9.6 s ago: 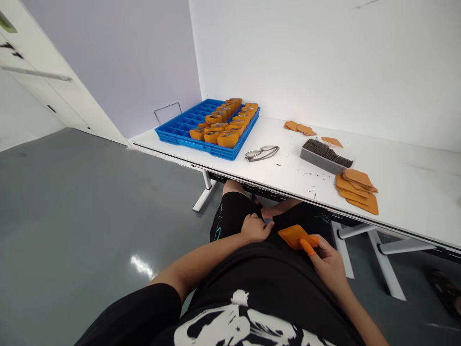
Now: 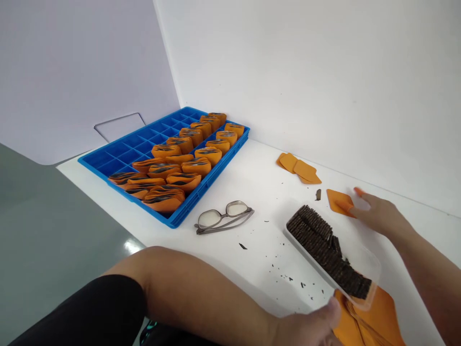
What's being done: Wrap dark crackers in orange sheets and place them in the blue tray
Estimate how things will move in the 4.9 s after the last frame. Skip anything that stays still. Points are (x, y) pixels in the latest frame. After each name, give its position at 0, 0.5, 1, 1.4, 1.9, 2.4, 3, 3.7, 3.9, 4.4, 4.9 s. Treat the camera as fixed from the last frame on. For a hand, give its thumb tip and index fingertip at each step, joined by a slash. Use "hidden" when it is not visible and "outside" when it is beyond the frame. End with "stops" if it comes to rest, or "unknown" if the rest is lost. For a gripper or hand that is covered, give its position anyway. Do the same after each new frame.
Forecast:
orange pouch: (340, 202) (379, 246) outside hidden hidden hidden hidden hidden hidden hidden hidden

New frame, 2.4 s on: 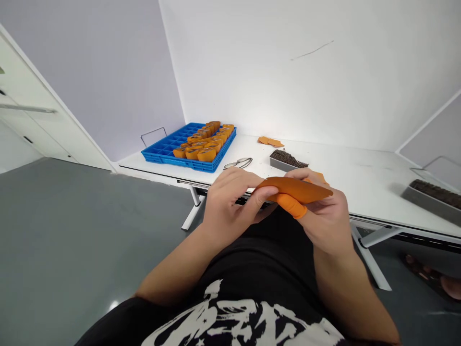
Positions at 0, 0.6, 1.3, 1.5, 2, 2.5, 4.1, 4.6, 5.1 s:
orange pouch: (295, 188) (289, 199) (277, 206) (274, 204) (271, 212) (257, 206) (252, 221) (242, 207) (271, 215)
dark cracker: hidden hidden hidden hidden hidden hidden hidden (301, 135) (304, 219)
left hand: (276, 188)/(271, 195) (306, 247)/(291, 169) (278, 212)/(285, 190) (275, 214)/(288, 187) (280, 220)/(291, 204) (265, 207)/(270, 207) (263, 218)/(264, 218) (248, 209)/(253, 197) (280, 227)/(285, 204)
right hand: (278, 197)/(281, 197) (280, 197)/(303, 213) (283, 215)/(290, 197) (316, 244)/(289, 203) (291, 245)/(268, 226) (330, 232)/(302, 208) unknown

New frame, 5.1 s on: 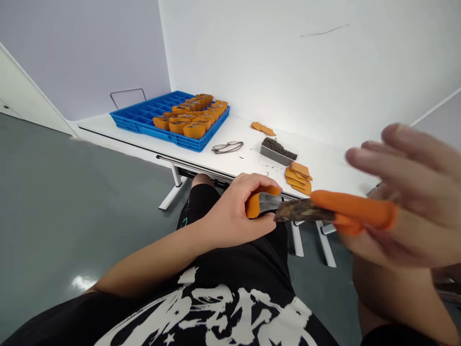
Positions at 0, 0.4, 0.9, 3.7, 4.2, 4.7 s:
dark cracker: (301, 210) (278, 210) hidden hidden hidden hidden
left hand: (269, 216)/(278, 192) (273, 225)/(282, 203) (264, 224)/(276, 209) unknown
right hand: (336, 211)/(325, 202) (297, 208)/(300, 226) (279, 211)/(264, 194) (319, 132)/(323, 133) (298, 172)/(298, 168) (292, 172)/(299, 171)

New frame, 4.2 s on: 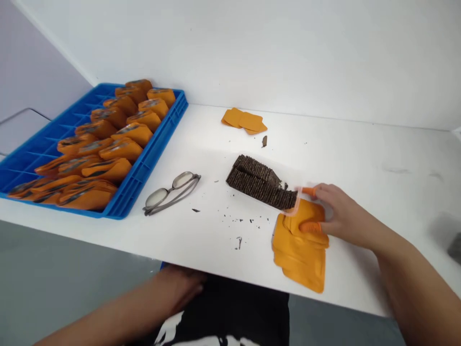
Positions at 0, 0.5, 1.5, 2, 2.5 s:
stack of orange pouches: (301, 246) (287, 253) (272, 247) (279, 246) (279, 240)
left hand: (206, 283)/(219, 273) (278, 289)/(302, 270) (253, 247)/(261, 243) (257, 252)/(262, 259) (263, 239)/(262, 248)
right hand: (301, 223)/(305, 202) (290, 225)/(305, 219) (289, 237)/(292, 251) (283, 259)/(268, 245) (308, 263)/(280, 225)

